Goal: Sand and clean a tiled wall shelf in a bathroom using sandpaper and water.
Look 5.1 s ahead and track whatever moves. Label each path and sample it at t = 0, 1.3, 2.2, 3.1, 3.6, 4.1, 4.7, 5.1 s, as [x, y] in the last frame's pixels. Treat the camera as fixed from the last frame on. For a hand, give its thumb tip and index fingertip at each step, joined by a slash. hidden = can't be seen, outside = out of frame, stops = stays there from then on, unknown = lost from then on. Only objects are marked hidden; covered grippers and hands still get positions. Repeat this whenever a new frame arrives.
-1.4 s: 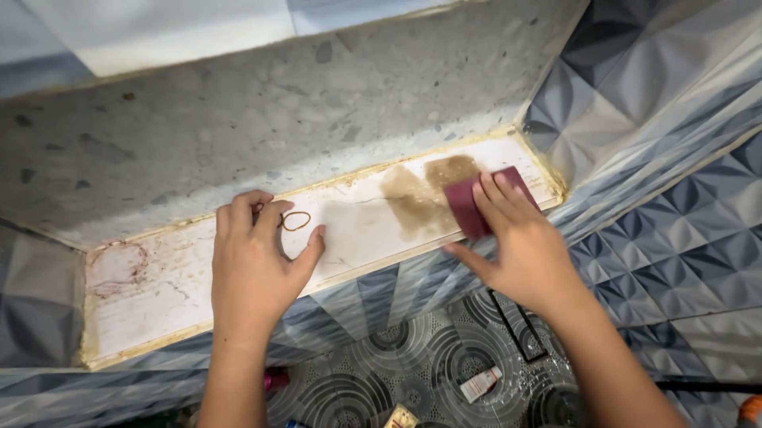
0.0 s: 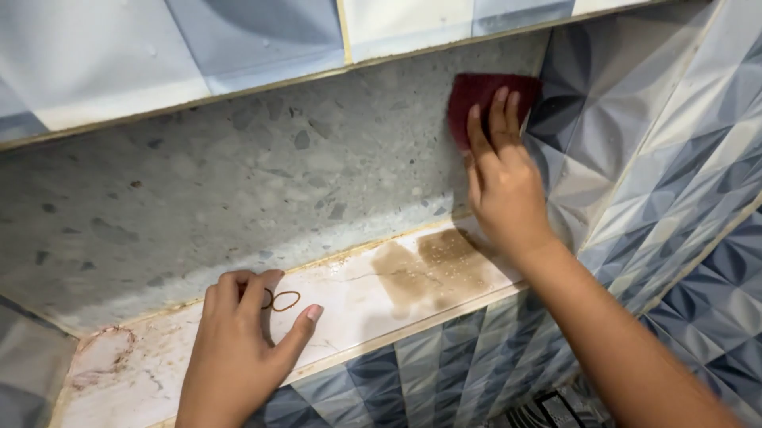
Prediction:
maroon sandpaper pad: [491, 109] [451, 144] [550, 396] [440, 329] [335, 264] [431, 223] [411, 248] [413, 245]
bunch of brown rubber bands: [279, 300] [279, 300] [279, 300] [279, 300] [279, 300] [279, 300] [295, 283] [336, 269]
left hand: [315, 313]/[276, 276] [322, 298]/[294, 286] [330, 284]/[305, 280] [327, 290]/[311, 290] [317, 293]/[306, 291] [316, 292]/[304, 288] [289, 296]/[281, 292] [335, 281]/[335, 263]
right hand: [467, 161]/[470, 113] [456, 187]/[443, 158] [573, 409]/[570, 395] unknown

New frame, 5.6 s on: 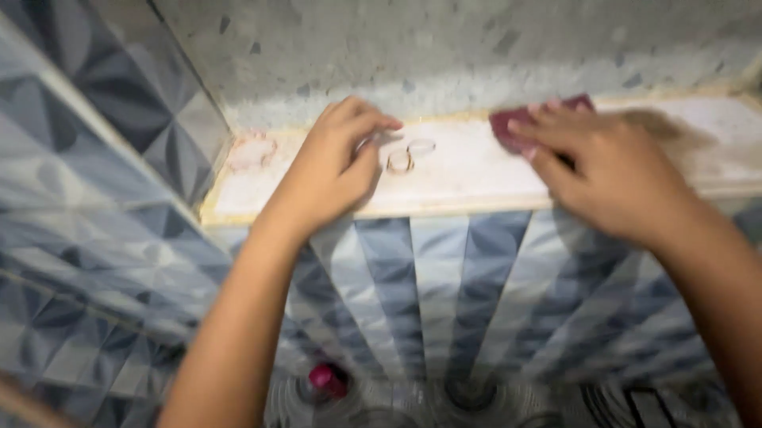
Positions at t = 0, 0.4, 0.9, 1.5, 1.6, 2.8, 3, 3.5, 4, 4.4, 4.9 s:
maroon sandpaper pad: [538, 122] [487, 121] [481, 129] [391, 126] [384, 131] [224, 175] [229, 149] [268, 100] [222, 121] [249, 147] [216, 190]
bunch of brown rubber bands: [408, 156] [408, 156] [397, 152] [325, 172] [289, 221] hidden hidden hidden hidden hidden hidden
left hand: [375, 154]/[394, 142] [391, 144]/[398, 126] [393, 145]/[390, 141] [311, 168]/[307, 163] [273, 213]/[264, 210] unknown
right hand: [530, 155]/[514, 127] [485, 150]/[466, 129] [481, 166]/[464, 139] [373, 166]/[366, 135] [365, 165]/[358, 137] [200, 205]/[207, 173] [211, 184]/[211, 153] [269, 130]/[262, 107] [208, 153]/[190, 139] [223, 172]/[218, 162] [199, 222]/[168, 214]

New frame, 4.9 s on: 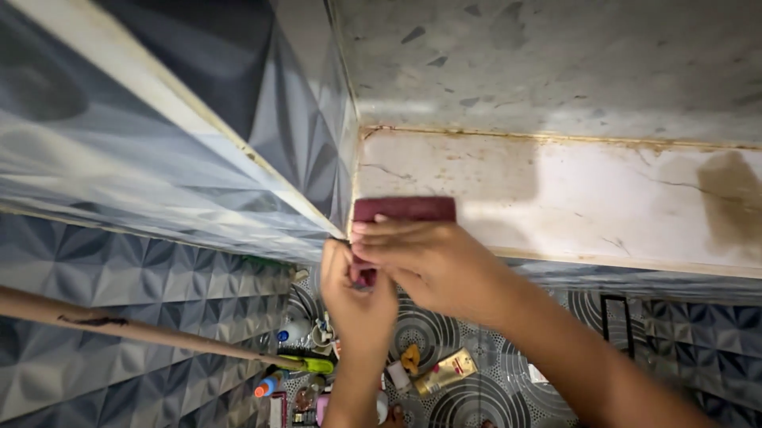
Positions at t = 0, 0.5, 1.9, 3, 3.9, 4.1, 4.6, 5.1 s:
maroon sandpaper pad: [405, 219] [420, 203] outside outside outside outside outside [706, 203]
left hand: [380, 259]/[357, 281] [298, 245]/[285, 291] [497, 150]/[469, 184] [499, 166]/[479, 182] [621, 196]/[617, 172] outside outside [706, 216]/[721, 187]
right hand: [383, 252]/[357, 246] [372, 252]/[395, 185] outside outside outside outside outside [649, 250]/[645, 209]

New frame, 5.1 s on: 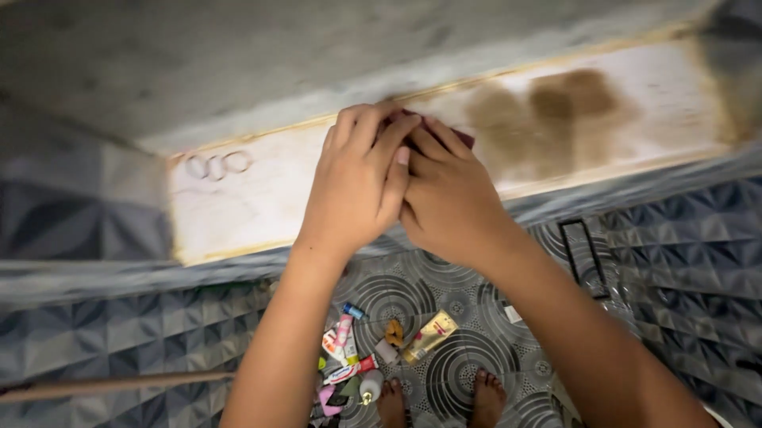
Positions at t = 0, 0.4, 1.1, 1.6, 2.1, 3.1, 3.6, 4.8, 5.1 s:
maroon sandpaper pad: [431, 133] [287, 183] [302, 174] [460, 174] [652, 115] [699, 170] outside outside outside
left hand: [405, 153]/[412, 120] [230, 202]/[212, 165] [248, 214]/[228, 181] [404, 206]/[395, 167] [504, 193]/[501, 143] [535, 191]/[518, 128] [542, 190]/[522, 120] [573, 197]/[545, 112] [579, 199]/[555, 115]
right hand: [399, 196]/[383, 158] [274, 227]/[252, 198] [286, 199]/[276, 170] [457, 200]/[462, 160] [592, 167]/[623, 114] [713, 228]/[724, 153] outside outside outside

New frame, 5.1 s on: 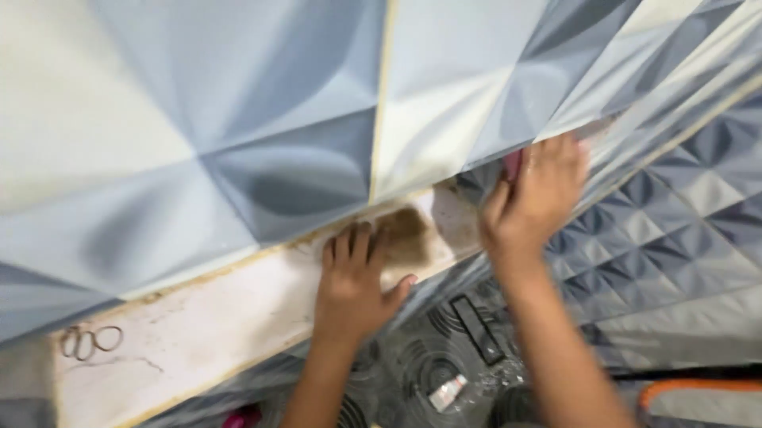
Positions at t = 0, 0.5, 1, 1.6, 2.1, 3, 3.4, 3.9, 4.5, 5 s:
maroon sandpaper pad: [516, 163] [463, 138] [422, 119] [400, 142] [383, 169] [323, 219] [288, 249] [248, 168] [268, 232] [253, 217]
left hand: [416, 271]/[385, 226] [413, 265]/[381, 217] [411, 281]/[379, 229] [409, 292]/[376, 245] [410, 288]/[377, 248] [360, 298]/[339, 276] [309, 314]/[287, 299] [310, 317]/[286, 296] [305, 325]/[276, 315] [264, 322]/[243, 315]
right hand: [509, 157]/[528, 119] [413, 119]/[425, 90] [409, 150]/[419, 112] [410, 168]/[382, 142] [404, 200]/[387, 169] unknown

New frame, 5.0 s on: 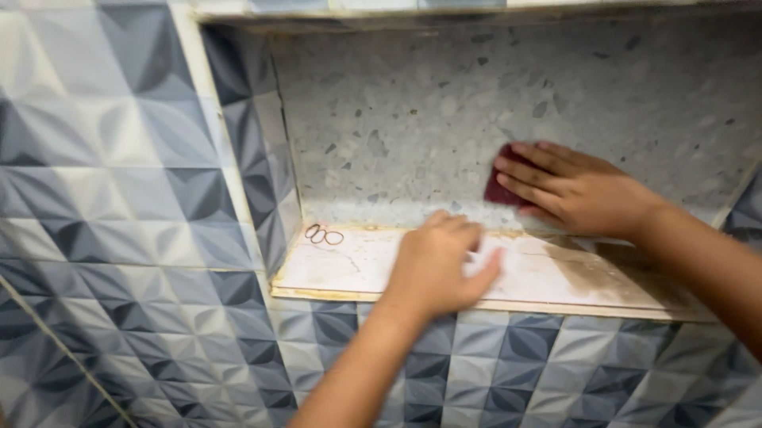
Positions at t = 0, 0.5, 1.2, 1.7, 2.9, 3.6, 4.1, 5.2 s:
maroon sandpaper pad: [514, 176] [438, 129] [418, 157] [331, 89] [336, 65] [374, 82] hidden hidden
left hand: [499, 259]/[475, 252] [446, 233]/[422, 188] [423, 216]/[395, 188] [407, 218]/[385, 202] [366, 172]/[350, 110] [325, 115]/[317, 78] [356, 134]/[327, 53] [368, 102]/[357, 7]
right hand: [524, 211]/[502, 172] [446, 169]/[430, 125] [425, 182]/[398, 155] [341, 131]/[303, 100] [352, 114]/[326, 76] [354, 123]/[342, 84] [298, 114]/[287, 96] [284, 176]/[290, 153]

